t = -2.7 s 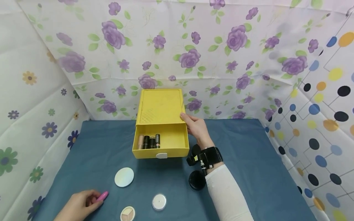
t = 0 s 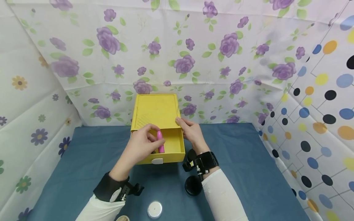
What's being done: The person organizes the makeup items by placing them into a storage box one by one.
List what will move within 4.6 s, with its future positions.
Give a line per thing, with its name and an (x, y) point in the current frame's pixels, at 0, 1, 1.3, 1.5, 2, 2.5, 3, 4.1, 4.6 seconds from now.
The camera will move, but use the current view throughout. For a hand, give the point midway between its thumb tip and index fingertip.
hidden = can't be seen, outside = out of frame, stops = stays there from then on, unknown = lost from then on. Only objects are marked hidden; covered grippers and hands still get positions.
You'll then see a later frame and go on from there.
yellow top drawer with white handle: (159, 157) (159, 157) (159, 157) (159, 157) (159, 157) (159, 157) (158, 157) (158, 139) (158, 134)
left hand: (160, 136) (163, 147) (163, 144) (163, 137) (156, 153) (159, 165) (158, 159) (157, 143) (157, 137)

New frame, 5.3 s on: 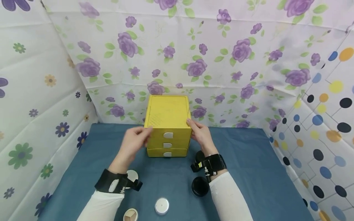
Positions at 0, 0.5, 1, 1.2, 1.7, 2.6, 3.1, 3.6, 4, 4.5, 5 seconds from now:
yellow middle drawer with white handle: (168, 144) (168, 144) (168, 144) (168, 144) (168, 144) (165, 144) (166, 148) (166, 160) (167, 165) stops
left hand: (151, 130) (148, 119) stops
right hand: (187, 119) (187, 120) (193, 133) (186, 144) (169, 151) (163, 145) (163, 149) (162, 162) (162, 166) (164, 175) (192, 163)

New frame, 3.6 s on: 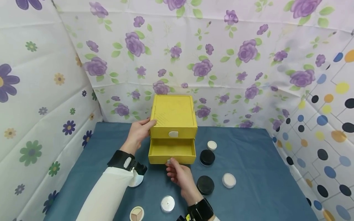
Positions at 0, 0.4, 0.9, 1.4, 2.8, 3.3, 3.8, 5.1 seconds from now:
right hand: (168, 161) (168, 165) (170, 173) (197, 162) (204, 152) stops

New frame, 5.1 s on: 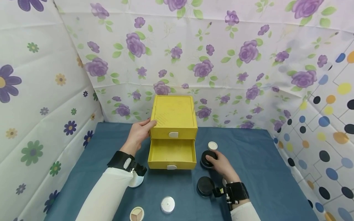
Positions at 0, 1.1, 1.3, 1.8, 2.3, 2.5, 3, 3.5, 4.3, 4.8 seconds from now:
round black powder jar: (209, 158) (197, 150) (191, 152) (178, 150) (173, 151) (169, 152) (163, 155) (161, 155) (159, 155) (158, 155)
right hand: (205, 151) (196, 143) (189, 143) (176, 143) (170, 144) (166, 146) (160, 150) (159, 150) (160, 151) (161, 148)

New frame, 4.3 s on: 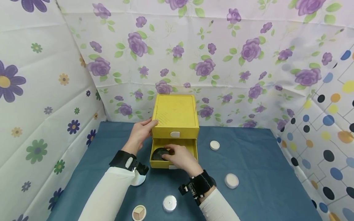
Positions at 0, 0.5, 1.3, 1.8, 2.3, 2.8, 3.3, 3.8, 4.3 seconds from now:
right hand: (162, 150) (163, 147) (190, 148) (201, 160) (199, 169) (199, 175) (200, 178) stops

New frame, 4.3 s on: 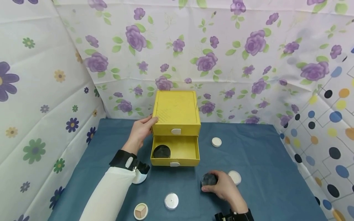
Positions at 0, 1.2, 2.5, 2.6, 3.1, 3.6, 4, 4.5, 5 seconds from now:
round black powder jar: (209, 181) (209, 180) (212, 173) (213, 171) (214, 162) (211, 158) (199, 156) (192, 150) (188, 147)
right hand: (202, 178) (202, 174) (207, 166) (207, 164) (207, 155) (203, 151) (192, 150) (185, 145) (181, 143)

